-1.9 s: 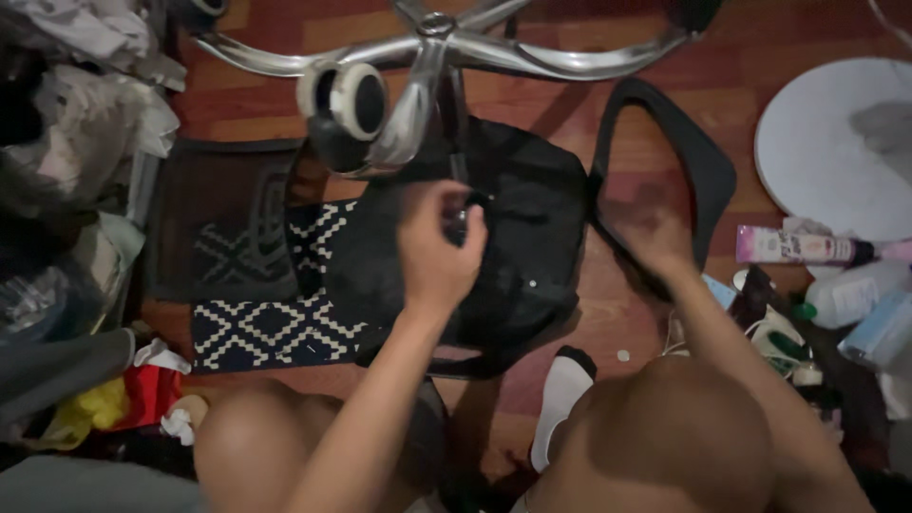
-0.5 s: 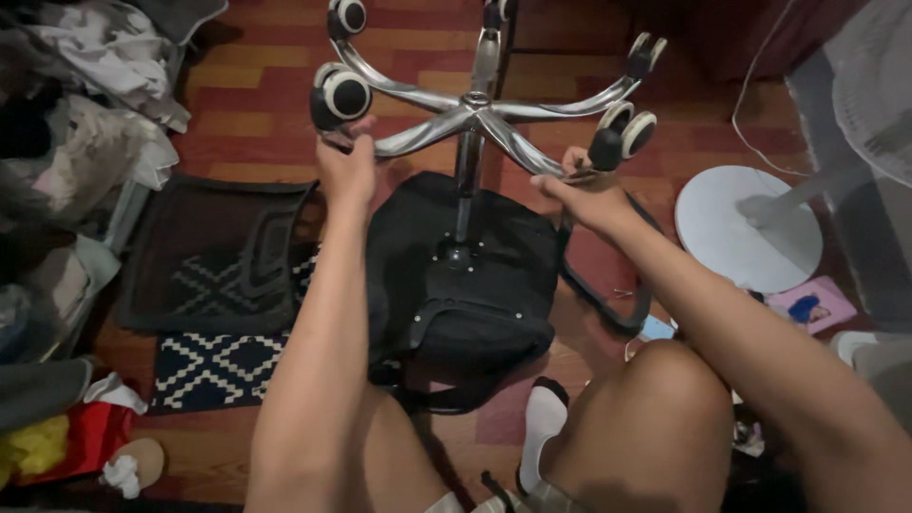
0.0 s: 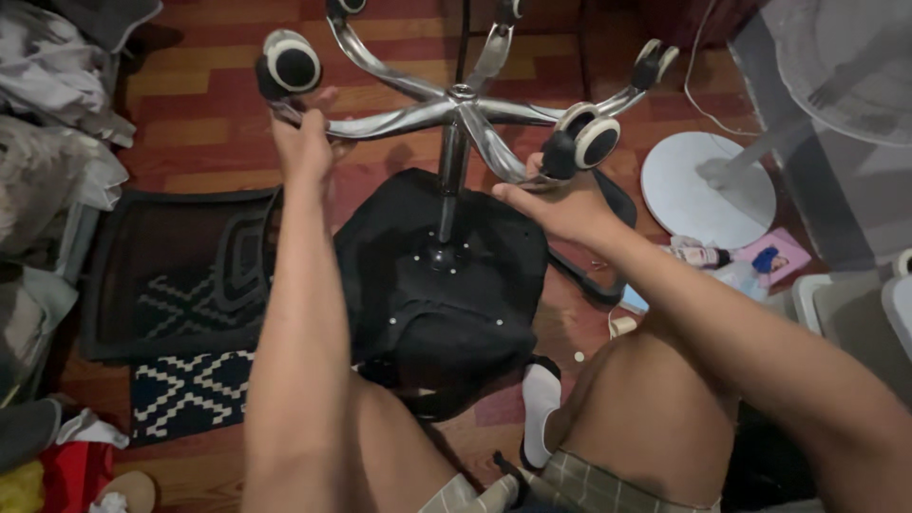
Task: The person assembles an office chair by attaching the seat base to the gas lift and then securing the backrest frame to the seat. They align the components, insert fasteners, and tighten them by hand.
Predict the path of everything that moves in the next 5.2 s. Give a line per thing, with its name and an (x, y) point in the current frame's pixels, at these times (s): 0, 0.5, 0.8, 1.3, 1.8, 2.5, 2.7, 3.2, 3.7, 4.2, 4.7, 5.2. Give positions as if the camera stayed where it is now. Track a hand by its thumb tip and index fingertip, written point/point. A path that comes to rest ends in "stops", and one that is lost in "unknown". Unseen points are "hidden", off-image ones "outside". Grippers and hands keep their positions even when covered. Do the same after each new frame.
black office chair seat with chrome wheeled base: (443, 249) (448, 242) (444, 253) (433, 254) (436, 261) (466, 254) (466, 263) (473, 248) (459, 248) (459, 235) (462, 254) (459, 275)
left hand: (329, 103)/(307, 86) (332, 114)/(315, 80) (353, 127)/(328, 108) (504, 188)/(513, 187) (471, 210)/(479, 181) (415, 160)/(397, 162) (393, 142)/(371, 139) (370, 107)/(360, 100) (379, 91)/(377, 83) (401, 81)/(400, 71) (428, 134)/(391, 90) (447, 212)/(457, 220)
right hand: (501, 193)/(534, 195) (494, 217)/(514, 210) (492, 224)/(519, 218) (532, 230)/(526, 196) (603, 138)/(608, 143) (586, 144)/(605, 152) (579, 143)/(606, 151) (551, 175)/(563, 173) (531, 214)/(533, 209) (506, 230)/(509, 220) (474, 248)/(478, 242) (428, 250)/(438, 235)

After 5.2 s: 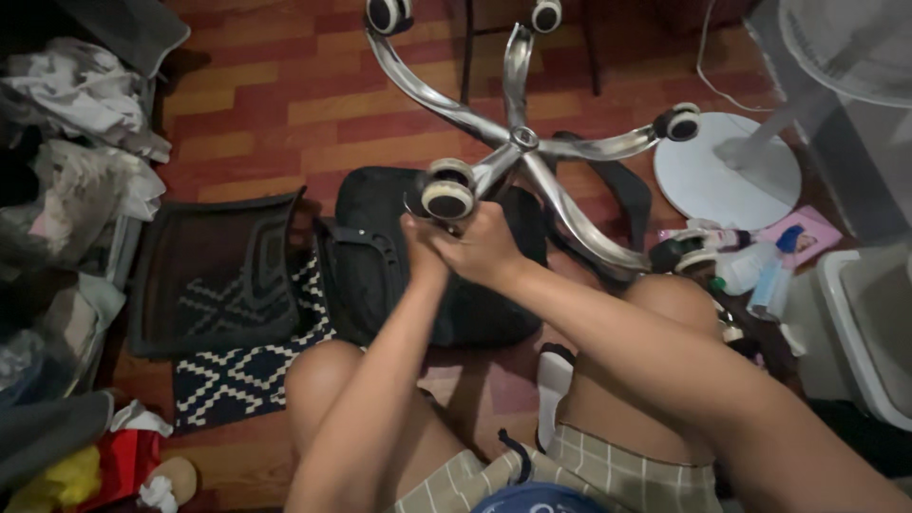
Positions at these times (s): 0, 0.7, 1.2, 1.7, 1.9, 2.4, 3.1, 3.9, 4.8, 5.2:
black office chair seat with chrome wheeled base: (449, 254) (442, 266) (440, 257) (433, 233) (432, 238) (425, 232) (411, 223) (385, 208) (392, 194) (410, 200)
left hand: (439, 201)/(449, 207) (420, 170)/(404, 160) (414, 172)/(398, 155) (466, 321)/(462, 338) (454, 317)/(447, 325) (441, 307)/(441, 314) (388, 283)/(372, 295) (365, 268)/(320, 271) (427, 270)/(414, 257) (476, 218)/(480, 218)
right hand: (414, 227)/(424, 214) (571, 178)/(574, 161) (546, 212)/(559, 190) (530, 187)/(552, 170) (526, 180)/(548, 167) (508, 152)/(533, 141) (509, 144)/(532, 136) (475, 150)/(498, 146) (457, 172)/(480, 168) (455, 186)/(478, 183)

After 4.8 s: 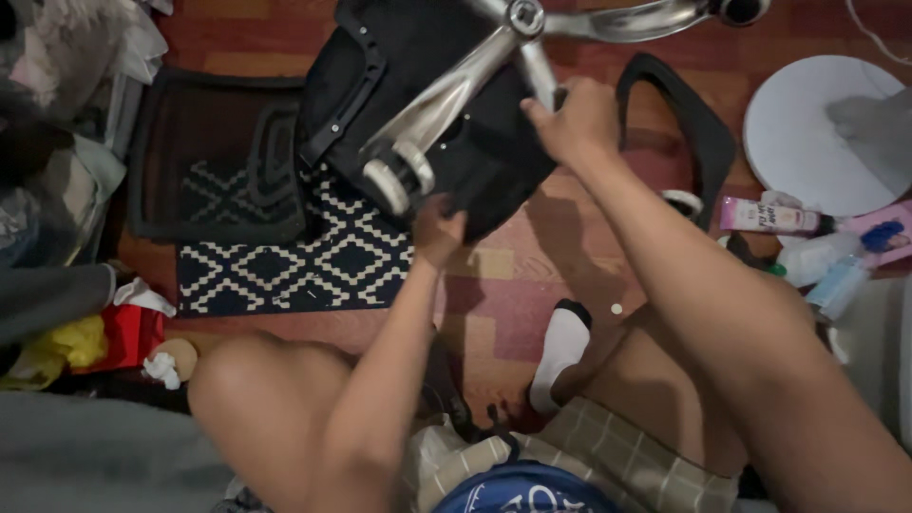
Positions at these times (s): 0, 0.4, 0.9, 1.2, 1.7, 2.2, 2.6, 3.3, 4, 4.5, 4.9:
black office chair seat with chrome wheeled base: (435, 114) (457, 133) (455, 126) (440, 114) (441, 99) (443, 105) (449, 119) (449, 134) (455, 145) (445, 147) (437, 150)
left hand: (463, 209)/(450, 190) (536, 168)/(539, 165) (488, 164)/(496, 174) (483, 157)/(497, 170) (466, 206)/(466, 190) (497, 193)/(486, 184) (462, 159)/(471, 145) (373, 133)/(397, 92) (297, 108)/(323, 70) (209, 30)/(280, 28) (286, 88)/(257, 59)
right hand: (525, 103)/(555, 102) (518, 124)/(547, 122) (542, 147)/(546, 141) (510, 175)/(513, 180) (511, 190)/(514, 197) (523, 187)/(518, 191) (524, 205)/(520, 204) (546, 195)/(534, 210) (574, 200)/(574, 203) (565, 199)/(561, 210) (549, 204)/(546, 220)

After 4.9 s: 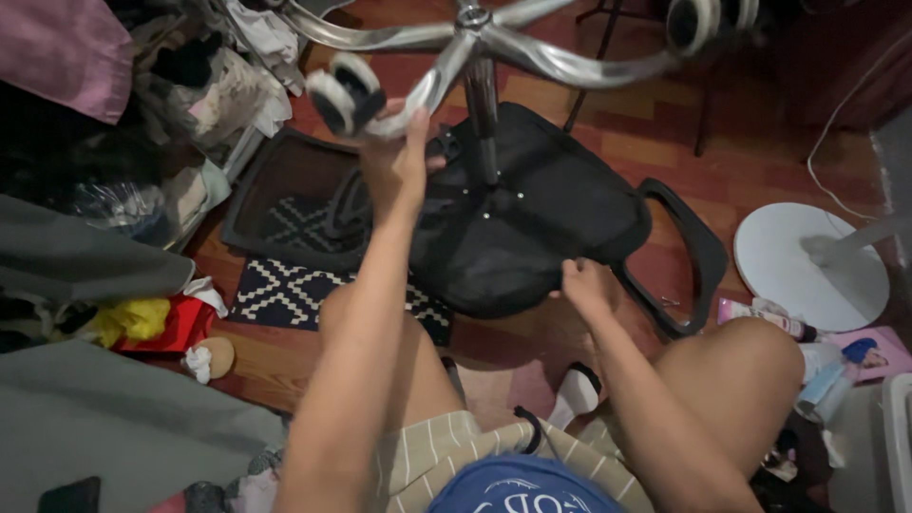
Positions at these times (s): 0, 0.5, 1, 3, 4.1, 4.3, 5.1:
left hand: (419, 118)/(402, 102) (377, 41)/(378, 40) (383, 25)/(385, 37) (361, 8)/(366, 1) (462, 277)/(474, 278) (467, 276)/(466, 272) (503, 318)/(524, 265)
right hand: (568, 259)/(564, 275) (567, 263)/(570, 277) (571, 259)/(572, 272) (573, 257)/(561, 259) (567, 258)/(551, 259) (568, 266)/(551, 267) (584, 268)/(567, 272)

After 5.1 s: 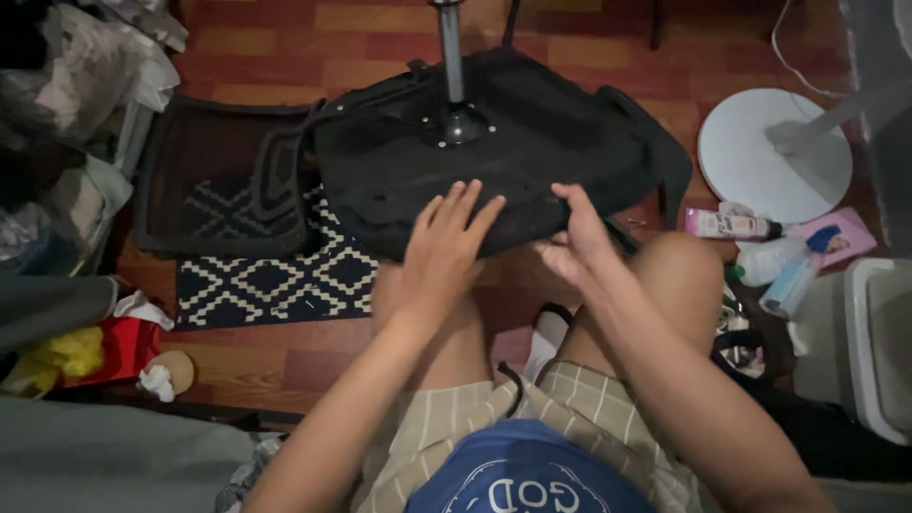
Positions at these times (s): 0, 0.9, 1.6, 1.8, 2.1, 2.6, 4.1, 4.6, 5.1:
black office chair seat with chrome wheeled base: (462, 128) (491, 120) (508, 103) (506, 101) (509, 103) (498, 105) (482, 115) (478, 115) (473, 106)
black plastic loop armrest: (648, 160) (648, 160) (647, 171) (645, 168) (644, 173) (653, 154) (642, 139) (601, 147) (605, 151)
left hand: (482, 256)/(497, 195) (500, 242)/(514, 178) (514, 218)/(518, 167) (516, 213)/(517, 172) (524, 216)/(524, 175) (515, 223)/(530, 162) (533, 203)/(538, 163) (525, 195)/(553, 113) (513, 202)/(567, 156)
right hand: (560, 190)/(542, 197) (690, 164)/(677, 186) (631, 246)/(642, 219) (633, 250)/(641, 223) (635, 263)/(645, 256) (640, 229)/(653, 222) (601, 193)/(615, 199) (510, 222)/(548, 213) (559, 206)/(570, 200)

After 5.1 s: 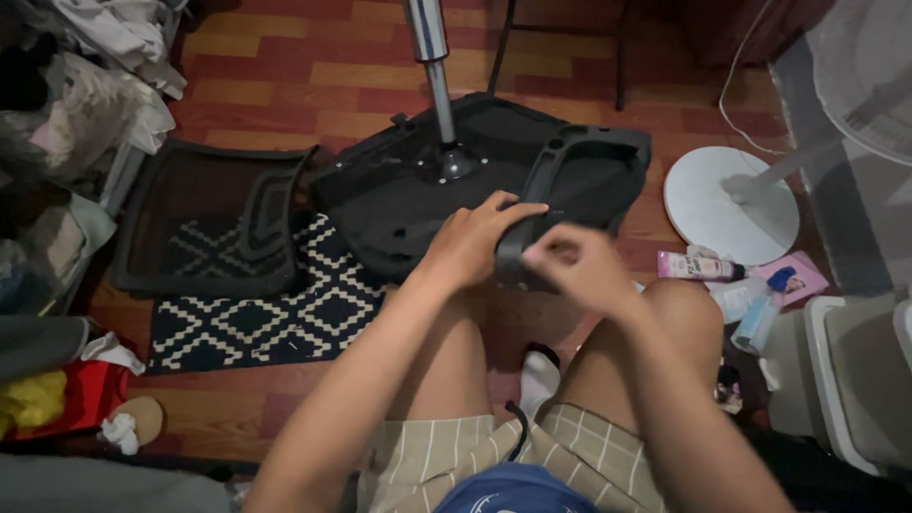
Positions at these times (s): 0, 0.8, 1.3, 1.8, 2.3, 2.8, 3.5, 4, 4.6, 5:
black plastic loop armrest: (577, 202) (589, 202) (573, 215) (564, 226) (567, 232) (551, 236) (513, 236) (518, 247) stops
left hand: (493, 250)/(542, 206) (490, 235)/(536, 199) (503, 249)/(526, 199) (507, 262)/(530, 193) (419, 234)/(401, 199) (364, 227)/(378, 234) (374, 216)/(382, 228) (378, 202)/(386, 216) (377, 216)/(391, 227) (379, 217)/(390, 228)
right hand: (537, 254)/(547, 247) (619, 150)/(661, 137) (618, 169)/(644, 162) (614, 178)/(642, 184) (621, 190)/(646, 191) (606, 194)/(633, 185) (570, 199)/(611, 205) (577, 216)/(611, 216) (568, 212)/(611, 216) (554, 217)/(617, 225)

